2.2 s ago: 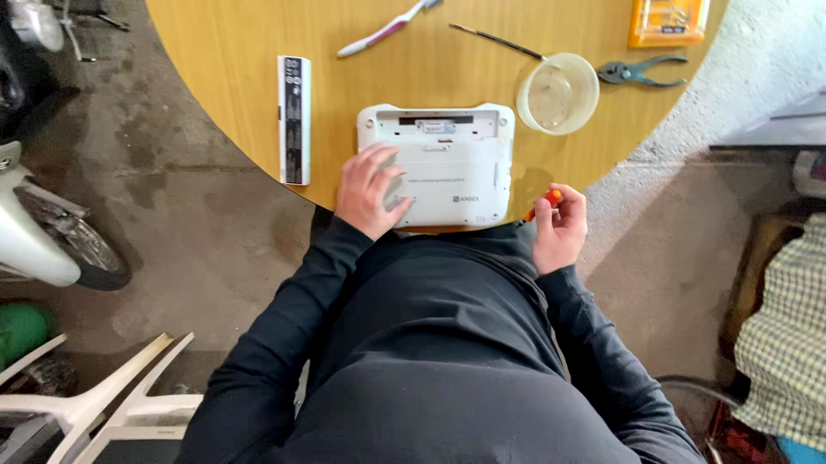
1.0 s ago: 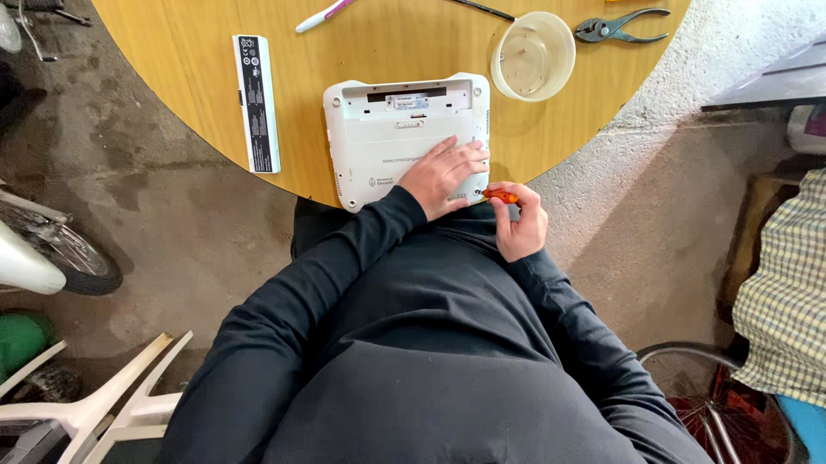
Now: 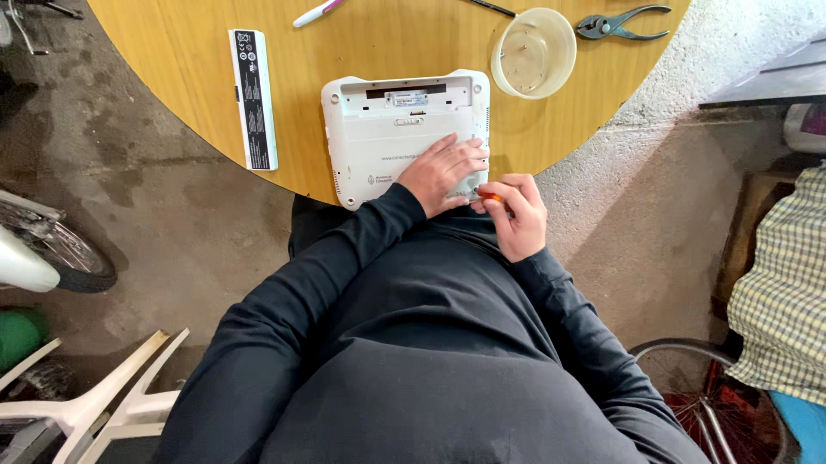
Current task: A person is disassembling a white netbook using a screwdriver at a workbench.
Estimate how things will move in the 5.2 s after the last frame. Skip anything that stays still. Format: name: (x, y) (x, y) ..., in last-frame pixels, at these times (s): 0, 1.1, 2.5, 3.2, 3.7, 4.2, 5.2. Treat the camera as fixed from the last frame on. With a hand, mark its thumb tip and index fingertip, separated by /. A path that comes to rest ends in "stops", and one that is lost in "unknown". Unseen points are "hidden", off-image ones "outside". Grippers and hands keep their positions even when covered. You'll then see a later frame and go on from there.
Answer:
small orange and red screwdriver: (490, 196) (486, 192) (489, 191) (497, 200) (498, 197) (498, 198) (511, 203)
right hand: (492, 197)/(485, 188) (485, 197)/(487, 186) (493, 190)/(490, 182) (493, 201)/(510, 195) (487, 200)/(492, 190) (490, 201)/(497, 191) (510, 202)/(508, 197)

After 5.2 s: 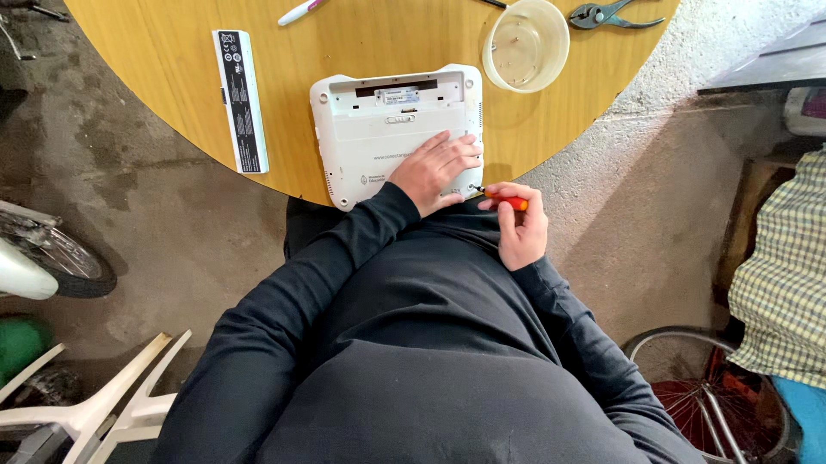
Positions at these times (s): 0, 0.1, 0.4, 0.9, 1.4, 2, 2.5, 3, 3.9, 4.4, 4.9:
small orange and red screwdriver: (506, 201) (507, 200) (504, 202) (492, 201) (486, 200) (493, 196) (485, 199) (486, 195) (477, 190) (487, 195) (487, 194)
left hand: (465, 201)/(480, 163) (465, 201)/(481, 162) (464, 200)/(480, 162) (464, 200)/(480, 162) (467, 201)/(482, 160) (466, 199)/(483, 160) (485, 198)/(486, 185) (484, 197)/(477, 187) (483, 194)/(476, 185) (482, 196)/(483, 186) (483, 197)/(484, 180)
right hand: (505, 200)/(502, 195) (507, 200)/(505, 193) (500, 199)/(500, 196) (486, 199)/(491, 200) (480, 199)/(481, 200) (480, 198)/(481, 188) (479, 202)/(485, 190) (493, 201)/(495, 192) (488, 201)/(483, 191) (502, 198)/(495, 195) (489, 201)/(507, 182)

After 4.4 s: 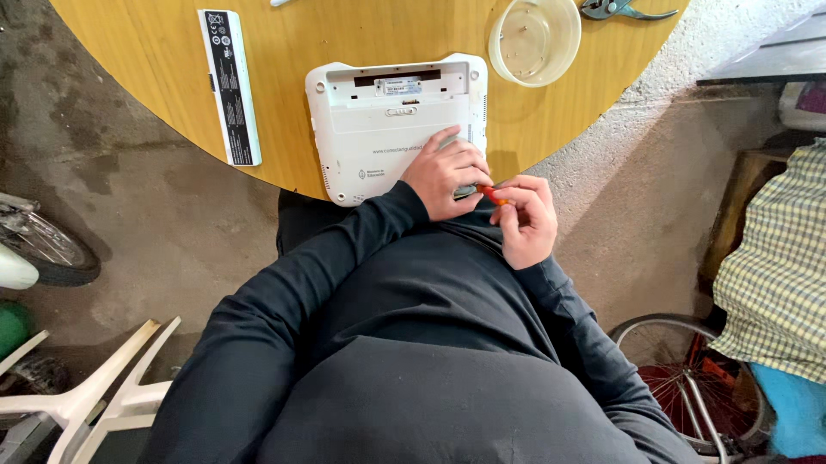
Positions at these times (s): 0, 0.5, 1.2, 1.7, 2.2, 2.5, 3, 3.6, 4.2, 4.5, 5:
right hand: (507, 199)/(500, 195) (493, 200)/(511, 181) (509, 192)/(494, 189) (493, 194)/(503, 178) (496, 195)/(504, 178) (500, 190)/(495, 194) (493, 192)/(494, 180) (496, 193)/(501, 183) (491, 199)/(489, 182) (485, 201)/(489, 200) (492, 198)/(497, 184)

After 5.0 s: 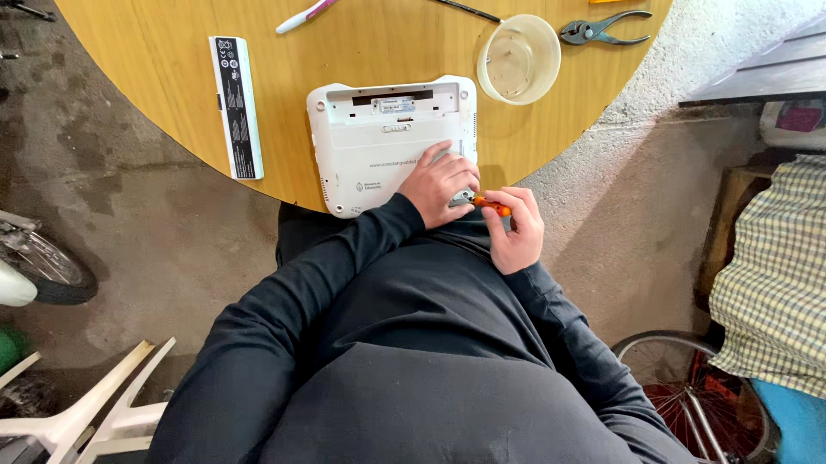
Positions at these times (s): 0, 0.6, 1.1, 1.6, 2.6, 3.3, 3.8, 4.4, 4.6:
small orange and red screwdriver: (490, 205) (505, 205) (514, 187) (499, 198) hidden (450, 227) (452, 221) (446, 222) (443, 221)
left hand: (473, 204)/(472, 188) (473, 192)/(466, 190) (520, 103)/(513, 97) (466, 117)/(459, 116) (438, 215)/(434, 206) (439, 221)/(433, 211) (436, 223)/(441, 202) stops
right hand: (482, 205)/(487, 192) (501, 204)/(504, 190) (542, 191)/(532, 191) (494, 200)/(513, 186) (440, 227)/(436, 221) (438, 230)/(436, 218) (455, 226)/(461, 216) (446, 228)/(450, 218) (442, 233)/(450, 223)

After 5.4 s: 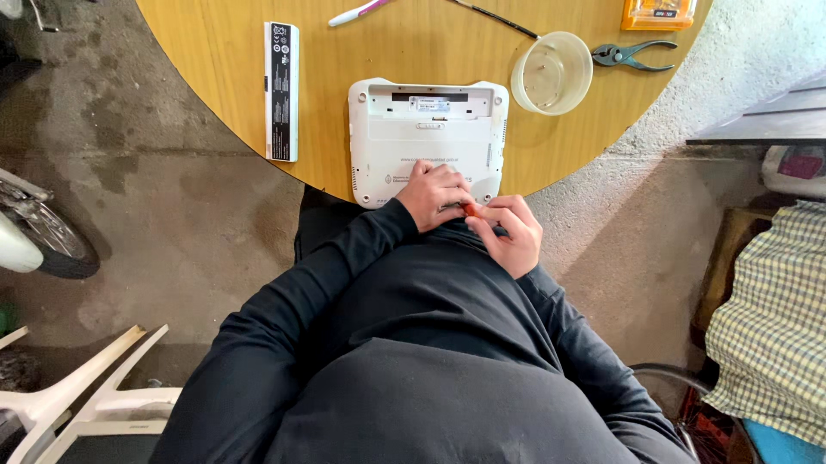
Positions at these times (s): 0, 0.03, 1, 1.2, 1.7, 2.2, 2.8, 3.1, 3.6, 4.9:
left hand: (472, 212)/(471, 205) (472, 212)/(471, 205) (467, 214)/(467, 205) (470, 210)/(466, 204) (470, 218)/(494, 174) (466, 215)/(497, 173) (475, 214)/(493, 183) (469, 217)/(496, 181) (472, 209)/(494, 181) (472, 217)/(496, 173)
right hand: (468, 216)/(476, 209) (468, 216)/(475, 209) (473, 215)/(480, 192) (463, 216)/(469, 215) (467, 214)/(470, 199) (468, 211)/(472, 199) (466, 215)/(473, 209) (475, 213)/(480, 196) (472, 213)/(476, 214) (470, 214)/(473, 210)

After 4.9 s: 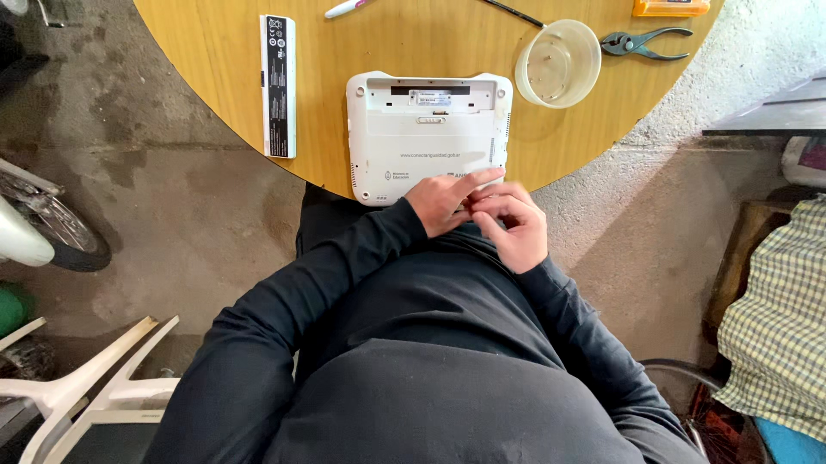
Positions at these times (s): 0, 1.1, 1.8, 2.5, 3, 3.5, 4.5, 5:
small orange and red screwdriver: (470, 206) (481, 203) (481, 211) (477, 215) (486, 209) (504, 204) (531, 183) (543, 174)
left hand: (474, 214)/(498, 169) (472, 212)/(494, 167) (474, 212)/(495, 172) (472, 213)/(488, 164) (459, 210)/(482, 166) (458, 197)/(478, 160) (428, 196)/(414, 137) (406, 199)/(381, 127)
right hand: (470, 212)/(473, 208) (482, 211)/(481, 192) (468, 214)/(478, 209) (462, 219)/(465, 204) (473, 211)/(478, 199) (486, 206)/(492, 194) (548, 174)/(526, 180) (540, 167)/(520, 167)

